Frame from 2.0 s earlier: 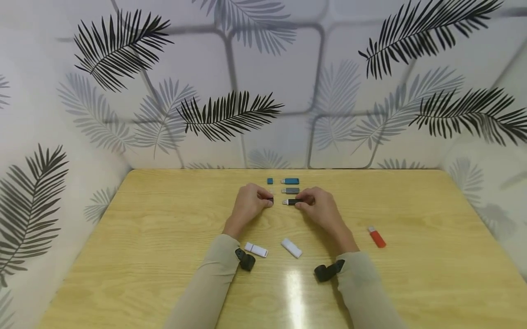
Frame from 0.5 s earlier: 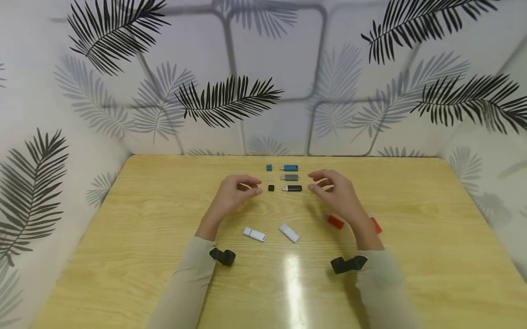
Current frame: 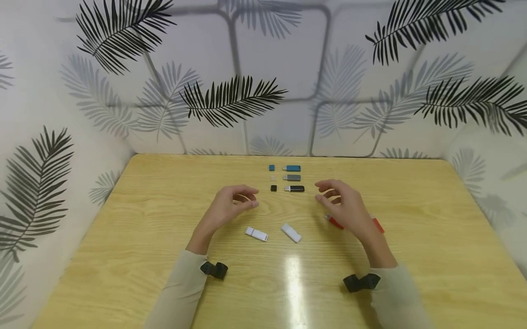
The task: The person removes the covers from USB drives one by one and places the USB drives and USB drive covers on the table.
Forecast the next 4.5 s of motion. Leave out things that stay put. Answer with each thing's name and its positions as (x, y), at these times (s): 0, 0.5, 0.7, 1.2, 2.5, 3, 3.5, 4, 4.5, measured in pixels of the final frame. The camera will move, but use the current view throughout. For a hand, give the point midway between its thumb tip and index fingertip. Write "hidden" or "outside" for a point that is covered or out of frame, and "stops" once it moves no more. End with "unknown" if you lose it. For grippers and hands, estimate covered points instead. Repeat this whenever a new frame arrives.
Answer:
white USB drive with dark trim: (260, 235) (260, 235) (260, 235) (260, 236) (271, 230) (275, 225) (280, 222) (284, 223) (285, 223)
white square USB cover: (249, 231) (249, 231) (249, 231) (250, 231) (259, 227) (263, 223) (268, 221) (272, 222) (272, 223)
left hand: (260, 196) (261, 212) (259, 220) (257, 227) (265, 224) (268, 220) (273, 219) stops
right hand: (313, 189) (307, 196) (304, 198) (291, 206) (273, 227) (277, 222) (279, 219) stops

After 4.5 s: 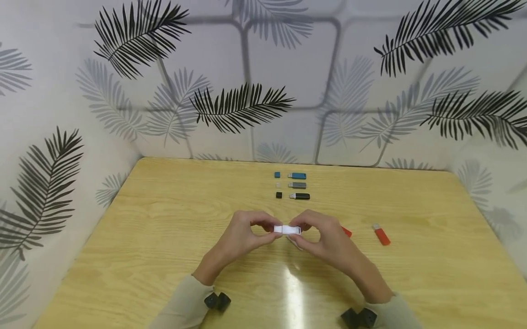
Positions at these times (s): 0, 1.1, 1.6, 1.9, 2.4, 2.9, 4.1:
white USB drive with dark trim: (291, 230) (297, 232) (299, 233) (302, 232) (327, 219) (324, 213) (309, 201)
white square USB cover: (278, 229) (282, 231) (283, 233) (275, 227) (261, 217) (265, 212) (278, 202)
right hand: (289, 228) (295, 230) (298, 231) (307, 228) (327, 219) (324, 214) (308, 200)

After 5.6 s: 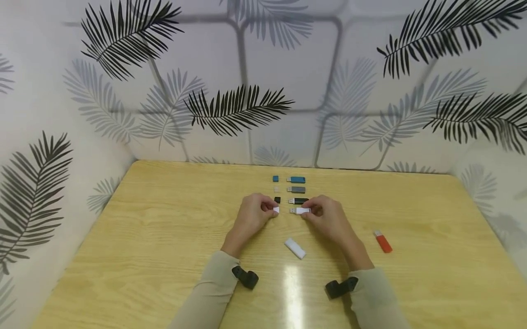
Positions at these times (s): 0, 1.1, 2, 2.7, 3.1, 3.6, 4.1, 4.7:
plain white USB drive: (297, 250) (297, 250) (297, 250) (299, 250) (296, 244) (296, 238) (298, 238) (299, 232)
white rounded USB cover: (288, 242) (288, 242) (288, 242) (289, 244) (286, 240) (285, 236) (287, 235) (287, 229)
left hand: (278, 207) (273, 207) (285, 229) (291, 240) (288, 235) (288, 232) (289, 231) (290, 226)
right hand: (301, 208) (306, 204) (303, 210) (304, 219) (297, 225) (294, 233) (294, 233) (296, 228)

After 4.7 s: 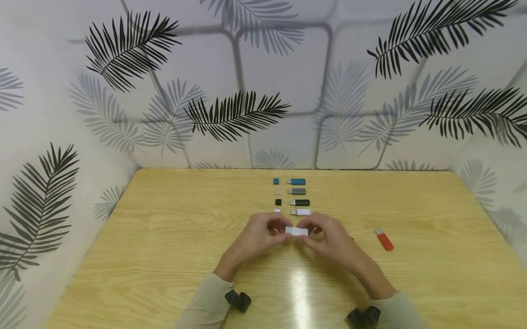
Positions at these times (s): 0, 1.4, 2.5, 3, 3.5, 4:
plain white USB drive: (300, 232) (301, 228) (321, 214) (315, 217) (309, 221) (306, 224)
white rounded USB cover: (288, 230) (288, 228) (269, 212) (273, 219) (272, 222) (274, 224)
left hand: (291, 227) (291, 225) (272, 210) (276, 216) stops
right hand: (297, 228) (298, 226) (318, 213) (312, 215) (307, 218) (304, 221)

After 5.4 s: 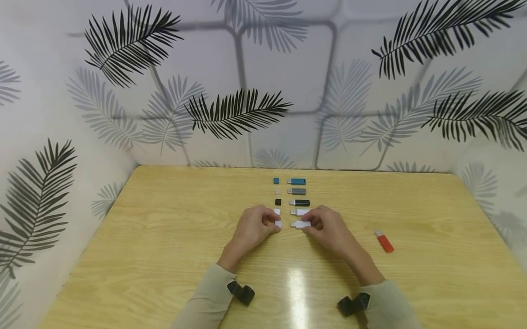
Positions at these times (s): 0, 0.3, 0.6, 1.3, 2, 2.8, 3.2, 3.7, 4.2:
red USB drive: hidden hidden hidden hidden hidden (343, 236) (342, 237) (337, 237) (327, 240)
clear USB cover: hidden hidden hidden hidden hidden (335, 232) (334, 233) (327, 235) (318, 237)
left hand: (280, 219) (280, 219) (279, 218) (276, 217) (280, 215) (296, 221) (303, 226) (311, 231) (315, 233)
right hand: (301, 220) (301, 220) (302, 219) (305, 217) (321, 215) (334, 229) (335, 234) (330, 234) (322, 235)

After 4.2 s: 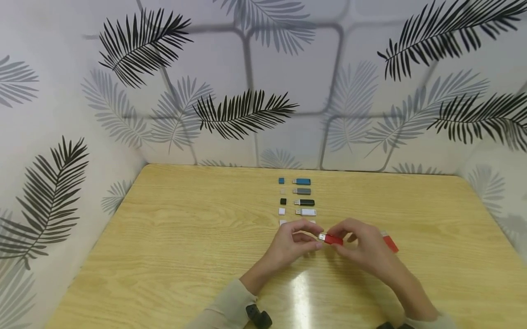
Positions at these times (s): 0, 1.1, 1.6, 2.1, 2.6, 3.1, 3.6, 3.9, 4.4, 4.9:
red USB drive: (332, 239) (322, 241) (315, 242) (307, 244) (307, 248) (307, 248) (325, 236) (323, 233) (317, 230) (312, 234)
clear USB cover: (322, 237) (311, 238) (304, 241) (297, 242) (296, 246) (295, 246) (281, 233) (280, 230) (280, 230) (282, 237)
left hand: (319, 232) (312, 232) (307, 235) (300, 238) (298, 242) (297, 242) (285, 229) (284, 226) (283, 227) (284, 232)
right hand: (327, 235) (318, 236) (313, 238) (306, 239) (305, 244) (305, 244) (321, 233) (319, 229) (314, 227) (308, 231)

